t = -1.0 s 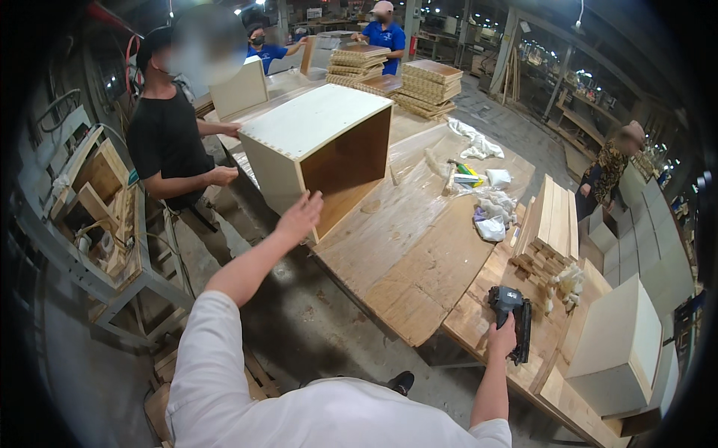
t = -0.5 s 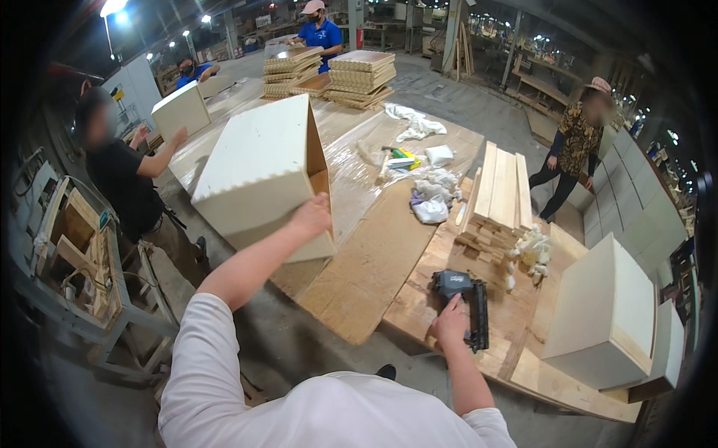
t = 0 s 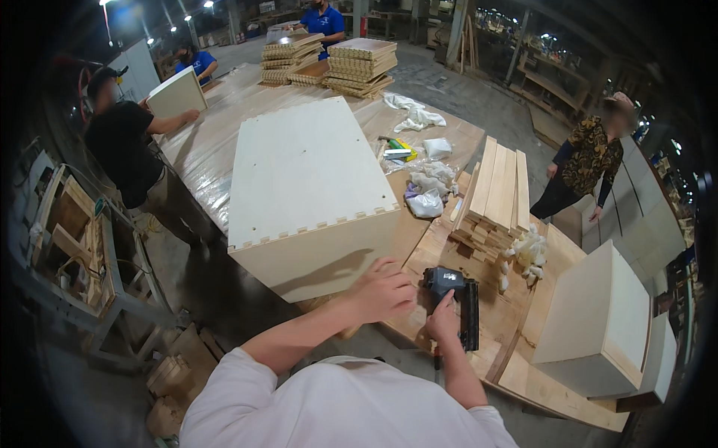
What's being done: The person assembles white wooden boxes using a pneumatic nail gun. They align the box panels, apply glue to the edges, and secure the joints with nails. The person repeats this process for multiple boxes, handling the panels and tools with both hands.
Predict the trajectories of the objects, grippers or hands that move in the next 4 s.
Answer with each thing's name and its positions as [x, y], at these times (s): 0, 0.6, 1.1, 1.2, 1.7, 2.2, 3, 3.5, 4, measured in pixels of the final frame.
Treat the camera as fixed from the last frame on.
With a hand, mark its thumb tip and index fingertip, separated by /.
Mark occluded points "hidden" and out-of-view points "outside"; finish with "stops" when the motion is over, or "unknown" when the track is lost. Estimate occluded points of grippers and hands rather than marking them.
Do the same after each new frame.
gray pneumatic nail gun: [452, 300] [476, 226] [442, 200] [440, 201] [421, 197] [377, 203] [464, 320] [485, 312] [461, 303]
left hand: [409, 301]/[405, 296] [264, 272]/[253, 266] [271, 271]/[266, 265] [272, 271]/[266, 266] [273, 271]/[268, 266] [269, 278]/[261, 272] [412, 339]/[408, 327] [418, 337]/[417, 325] [433, 274]/[436, 285]
right hand: [432, 316]/[456, 290] [492, 249]/[486, 223] [463, 187]/[448, 177] [459, 188]/[448, 180] [443, 193]/[429, 174] [400, 205]/[391, 189] [468, 337]/[468, 325] [494, 322]/[490, 315] [481, 312]/[477, 300]

